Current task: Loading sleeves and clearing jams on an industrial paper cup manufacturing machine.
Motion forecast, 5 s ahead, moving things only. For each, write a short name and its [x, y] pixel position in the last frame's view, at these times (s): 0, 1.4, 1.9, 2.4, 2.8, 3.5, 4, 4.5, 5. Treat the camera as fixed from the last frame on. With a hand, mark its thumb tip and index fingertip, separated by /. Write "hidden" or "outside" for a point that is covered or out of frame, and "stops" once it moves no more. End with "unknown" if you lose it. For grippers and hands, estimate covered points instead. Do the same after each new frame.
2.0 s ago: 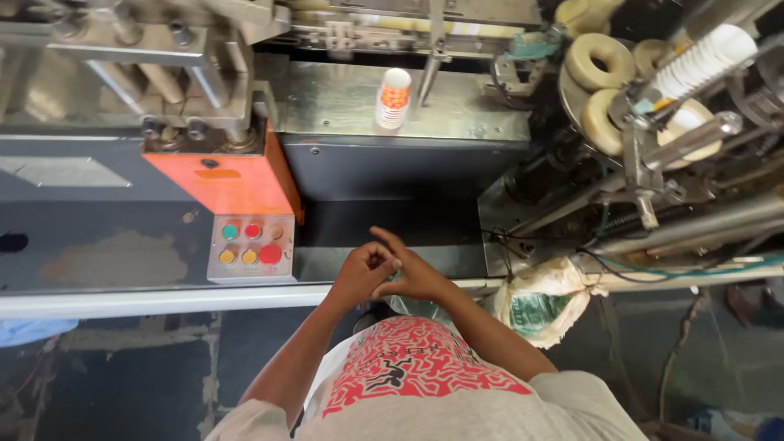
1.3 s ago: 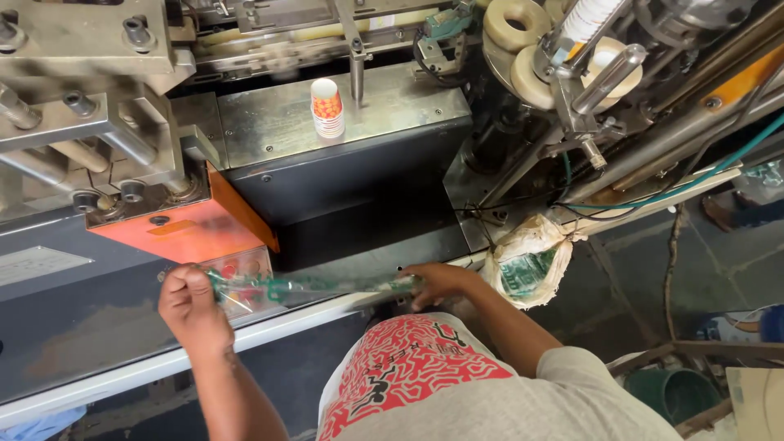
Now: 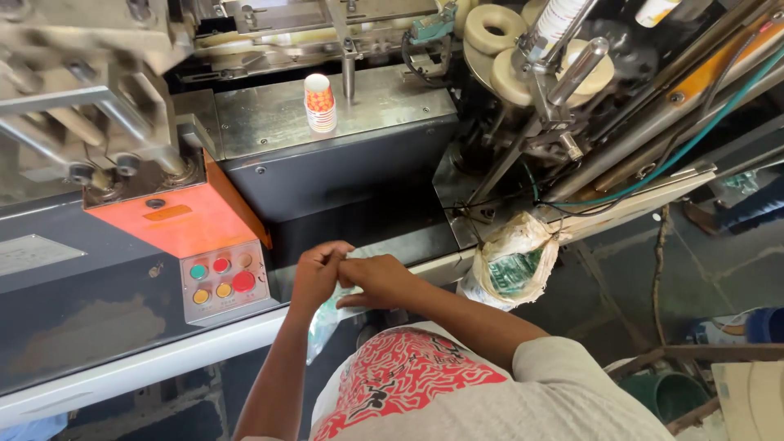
clear plastic sleeve with green print: [326, 316] [356, 262] [360, 254] [327, 276] [351, 291] [345, 299] [340, 300] [331, 298] [333, 303]
stack of white paper cups: [557, 20] outside outside [433, 136] [347, 256] [323, 272] [320, 272] [310, 272] [311, 274]
left hand: [340, 246]/[347, 249] [366, 271]/[359, 250] [369, 261]/[361, 243] [336, 284]/[327, 269] [366, 299]/[342, 270] [342, 267]/[307, 259] [337, 276]/[299, 267] [328, 274]/[296, 268] [329, 277]/[298, 268]
right hand: [345, 308]/[348, 280] outside outside outside [356, 274]/[355, 234] outside outside outside/[521, 12] [516, 8]/[535, 13]

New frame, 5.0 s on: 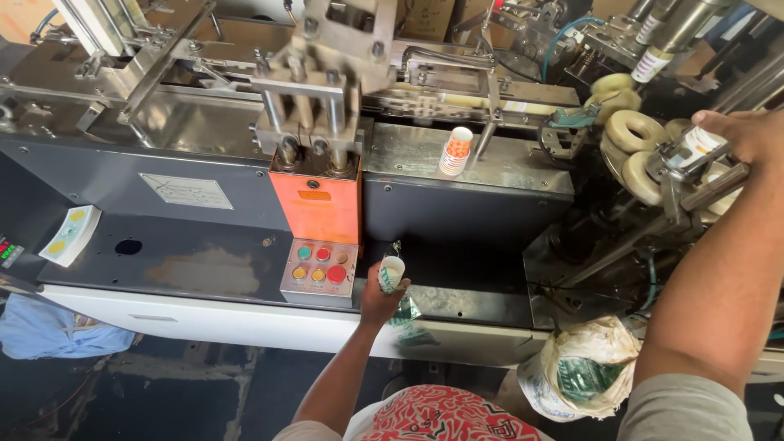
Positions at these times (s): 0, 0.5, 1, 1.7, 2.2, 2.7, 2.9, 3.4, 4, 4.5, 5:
right hand: [694, 115]/[713, 126] [700, 120]/[747, 114] [704, 121]/[781, 104] [701, 125]/outside [702, 125]/outside [693, 125]/outside [691, 123]/outside [692, 121]/outside [696, 122]/outside [709, 126]/[769, 107] [720, 129]/[752, 134]

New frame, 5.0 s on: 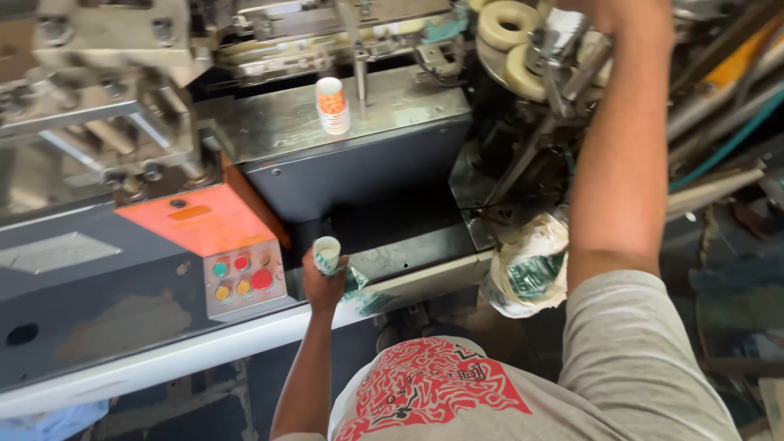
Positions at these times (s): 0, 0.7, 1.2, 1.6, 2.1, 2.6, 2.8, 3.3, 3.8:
clear plastic sleeve with green print: [348, 281] [351, 282] [357, 284] [357, 284] [349, 319] [339, 314] [327, 309] [339, 293] [337, 296]
stack of white paper cups: [326, 255] [328, 257] [329, 254] [332, 258] [338, 288] [330, 287] [316, 284] [326, 268] [326, 276]
left hand: [346, 258]/[318, 246] [352, 260]/[323, 247] [351, 257]/[323, 245] [354, 260]/[324, 248] [353, 296]/[325, 283] [342, 294]/[313, 284] [334, 288]/[305, 277] [346, 273]/[318, 259] [344, 280]/[316, 266]
right hand: [563, 4]/outside [542, 4]/outside [573, 4]/[593, 17] [573, 8]/[598, 3] unknown

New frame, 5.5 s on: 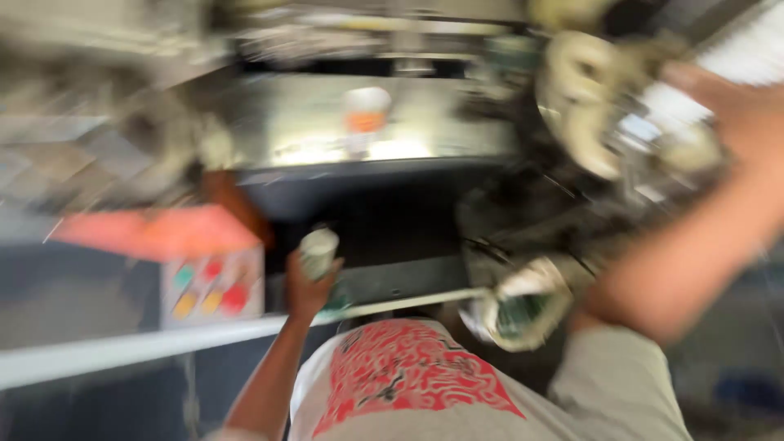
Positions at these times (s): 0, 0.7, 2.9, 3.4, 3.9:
clear plastic sleeve with green print: [323, 279] [347, 276] [330, 274] [341, 275] [335, 262]
stack of white paper cups: [317, 252] [336, 243] [318, 246] [339, 248] [324, 237]
left hand: [340, 264]/[312, 249] [359, 254]/[332, 237] [341, 256]/[308, 238] [356, 265]/[326, 245] [346, 248]/[314, 232]
right hand: [698, 98]/outside [701, 77]/[751, 64] unknown

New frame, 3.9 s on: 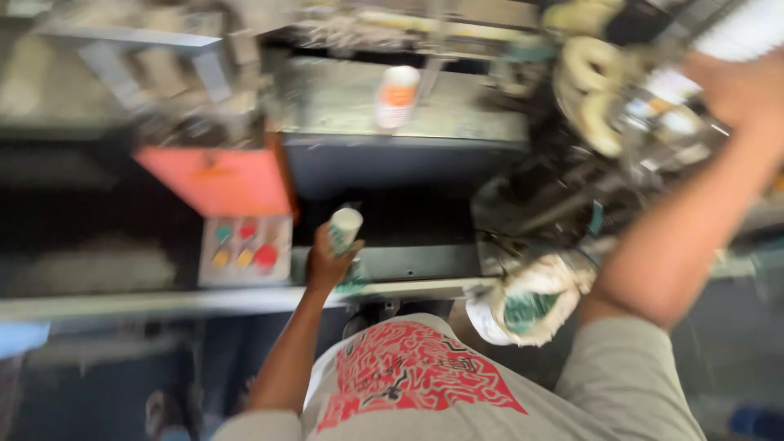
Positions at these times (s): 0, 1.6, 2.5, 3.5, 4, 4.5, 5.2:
clear plastic sleeve with green print: [348, 257] [386, 254] [376, 294] [351, 291] [332, 329] [290, 305] [357, 322]
stack of white paper cups: [343, 230] [394, 251] hidden [332, 310] [300, 311] [264, 312] [265, 342]
stack of white paper cups: hidden hidden hidden [348, 294] [327, 298] [304, 302] [363, 328]
left hand: [362, 246]/[335, 225] [403, 275]/[384, 236] [373, 297]/[379, 278] [344, 320]/[331, 299] [318, 304]/[330, 314] [325, 311]/[321, 303] [344, 315]/[339, 304]

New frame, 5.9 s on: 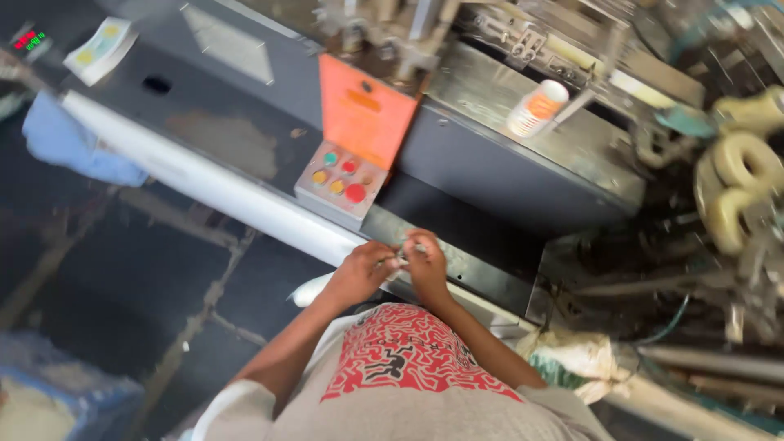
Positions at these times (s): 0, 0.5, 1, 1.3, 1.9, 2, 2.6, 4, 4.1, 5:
clear plastic sleeve with green print: [328, 287] [277, 315] hidden hidden hidden hidden hidden hidden hidden hidden
stack of white paper cups: [311, 293] [295, 329] hidden hidden hidden hidden hidden hidden hidden hidden
stack of white paper cups: [317, 304] [272, 311] hidden hidden hidden hidden hidden hidden hidden hidden
clear plastic sleeve with green print: hidden hidden hidden hidden hidden hidden hidden [464, 297] [410, 273] [400, 284]
left hand: [393, 262]/[392, 260] [265, 290]/[260, 295] [258, 182]/[252, 177] [385, 234]/[383, 221] [436, 264]/[438, 257] [435, 259]/[437, 251] [437, 255]/[440, 246] [414, 282]/[422, 274] [404, 268]/[405, 262] [390, 250]/[387, 243]
right hand: [401, 246]/[397, 243] [441, 245]/[451, 233] [449, 250]/[457, 246] [460, 261]/[461, 262] [522, 319]/[529, 312] [552, 346]/[558, 341] [536, 361]/[538, 360] [411, 280]/[413, 263] [406, 278]/[407, 264] [425, 271]/[431, 262]

